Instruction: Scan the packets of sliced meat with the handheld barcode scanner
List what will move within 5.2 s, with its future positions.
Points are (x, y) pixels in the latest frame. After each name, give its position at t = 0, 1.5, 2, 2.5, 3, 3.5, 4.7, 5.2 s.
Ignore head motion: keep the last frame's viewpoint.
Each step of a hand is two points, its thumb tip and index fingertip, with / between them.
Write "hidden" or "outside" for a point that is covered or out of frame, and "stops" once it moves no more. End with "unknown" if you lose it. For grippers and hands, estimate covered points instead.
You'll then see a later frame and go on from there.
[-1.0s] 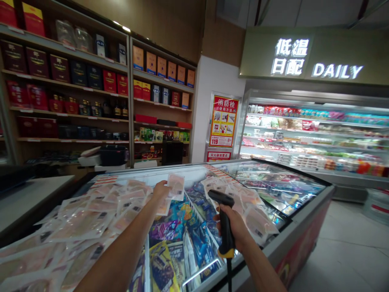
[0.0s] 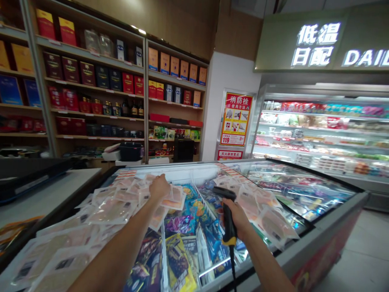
black and yellow barcode scanner: (228, 213) (270, 220) (243, 214) (239, 214) (237, 214) (260, 216) (288, 228) (258, 219)
sliced meat packet: (170, 193) (159, 191) (159, 191) (159, 191) hidden hidden hidden hidden
sliced meat packet: hidden (230, 188) (215, 185) (183, 188) (162, 191) stops
sliced meat packet: hidden hidden hidden hidden hidden hidden (245, 202) (221, 199)
left hand: (166, 185)/(165, 177) (227, 192)/(228, 191) (209, 188)/(209, 187) (178, 190)/(180, 190) (154, 193)/(153, 194) (188, 189)/(186, 183) (240, 206)/(238, 203) unknown
right hand: (224, 199)/(222, 204) (267, 204)/(263, 209) (240, 198)/(236, 203) (235, 199)/(233, 203) (233, 200)/(232, 205) (255, 203)/(254, 208) (283, 211)/(281, 216) (254, 203)/(250, 208)

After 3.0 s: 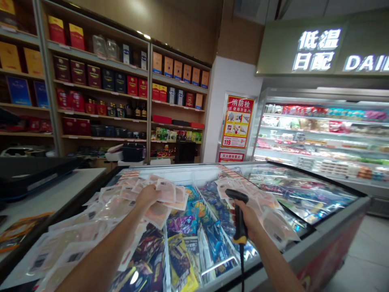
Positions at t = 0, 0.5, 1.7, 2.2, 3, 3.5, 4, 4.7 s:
black and yellow barcode scanner: (239, 214) (261, 217) (289, 229) (259, 219) (225, 213) (207, 211) (242, 211) (235, 206)
sliced meat packet: hidden hidden (246, 203) (223, 200) (180, 193) (167, 196) (168, 200) (168, 200)
left hand: (158, 192)/(157, 193) (191, 189)/(188, 184) (242, 207)/(240, 204) unknown
right hand: (235, 201)/(234, 206) (256, 204)/(256, 209) (284, 213)/(282, 218) (256, 203)/(252, 208) (222, 199)/(220, 204) (204, 197)/(203, 202) (238, 199)/(237, 203) (230, 194)/(230, 200)

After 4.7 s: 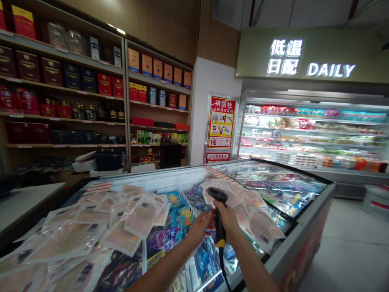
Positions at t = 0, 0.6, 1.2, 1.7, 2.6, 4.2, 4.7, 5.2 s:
black and yellow barcode scanner: (219, 214) (266, 222) (268, 220) (246, 236) (223, 262) (240, 233) (242, 240) (232, 245)
sliced meat packet: hidden (213, 189) (219, 191) (205, 209) (194, 209) (153, 225) stops
left hand: (210, 212)/(213, 216) (214, 194)/(206, 183) (226, 195)/(220, 185) (211, 208)/(201, 197) (190, 210)/(180, 190) (194, 219)/(189, 205) unknown
right hand: (214, 201)/(214, 207) (260, 206)/(259, 209) (264, 208)/(259, 210) (244, 219)/(241, 222) (221, 231)/(216, 238) (236, 216)/(235, 220) (238, 221)/(235, 226) (228, 223)/(224, 229)

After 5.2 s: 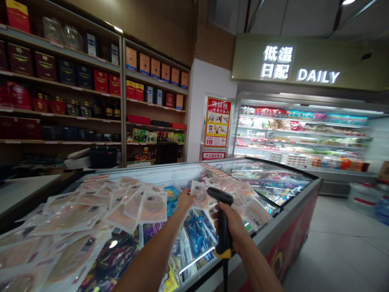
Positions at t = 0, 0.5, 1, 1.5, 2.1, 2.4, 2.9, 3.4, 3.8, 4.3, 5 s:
black and yellow barcode scanner: (222, 221) (219, 221) (229, 218) (247, 220) (251, 222) (248, 223) (225, 227) (224, 220) (217, 218) (230, 216) (235, 218)
sliced meat packet: (199, 194) (177, 201) (155, 207) stops
sliced meat packet: hidden hidden (222, 217) (222, 217) (231, 219) (224, 210) (195, 186) (170, 187) (147, 188) stops
left hand: (194, 197)/(193, 192) (171, 200)/(171, 191) (150, 204)/(151, 202) (208, 207)/(202, 199) (219, 206)/(212, 202) (214, 203)/(214, 202) (189, 193)/(191, 191) (164, 193)/(166, 192) (138, 191)/(136, 189) (183, 194)/(180, 185) (202, 205)/(197, 198)
right hand: (220, 202)/(217, 208) (216, 203)/(214, 209) (226, 203)/(224, 207) (244, 204)/(242, 209) (247, 206)/(245, 210) (245, 206)/(242, 210) (222, 207)/(218, 213) (222, 202)/(218, 207) (214, 201)/(212, 206) (226, 200)/(225, 205) (231, 202)/(229, 207)

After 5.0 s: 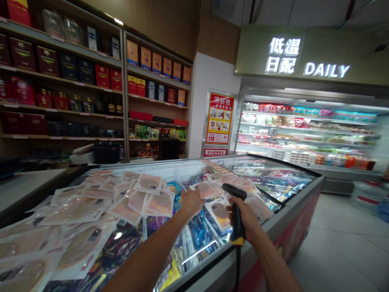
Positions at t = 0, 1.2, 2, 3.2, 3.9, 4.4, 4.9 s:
black and yellow barcode scanner: (236, 213) (233, 215) (227, 211) (248, 213) (251, 217) (228, 213) (225, 212)
sliced meat packet: (207, 190) hidden (172, 183) (138, 179) (142, 181) stops
sliced meat packet: hidden hidden (208, 190) (208, 190) (214, 188) (200, 185) hidden
right hand: (233, 197)/(231, 202) (229, 198)/(228, 202) (225, 194)/(222, 199) (246, 197)/(242, 201) (248, 201)/(244, 205) (226, 193)/(222, 198) (221, 194)/(218, 199)

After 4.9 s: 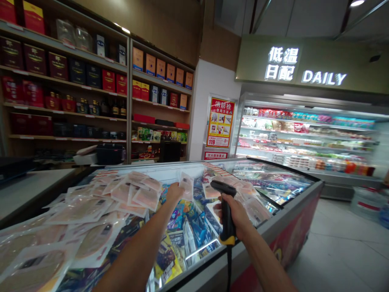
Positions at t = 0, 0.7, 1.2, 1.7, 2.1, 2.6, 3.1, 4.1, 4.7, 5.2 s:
black and yellow barcode scanner: (226, 211) (249, 213) (255, 217) (236, 215) (227, 216) (235, 212) (246, 213) (243, 213) (231, 211) (237, 211)
sliced meat packet: (216, 211) (216, 211) (225, 212) (207, 191) (198, 188) (171, 190) (166, 191) (166, 191) (166, 191) hidden
sliced meat packet: hidden (214, 190) (214, 190) (214, 190) (214, 190) (214, 190) (214, 190) hidden (193, 188) (170, 189)
right hand: (222, 194)/(220, 199) (245, 198)/(243, 202) (251, 202)/(249, 206) (234, 198)/(229, 203) (223, 198)/(219, 203) (233, 197)/(230, 202) (242, 198)/(239, 202) (240, 198)/(237, 202) (228, 195)/(225, 200) (234, 196)/(232, 201)

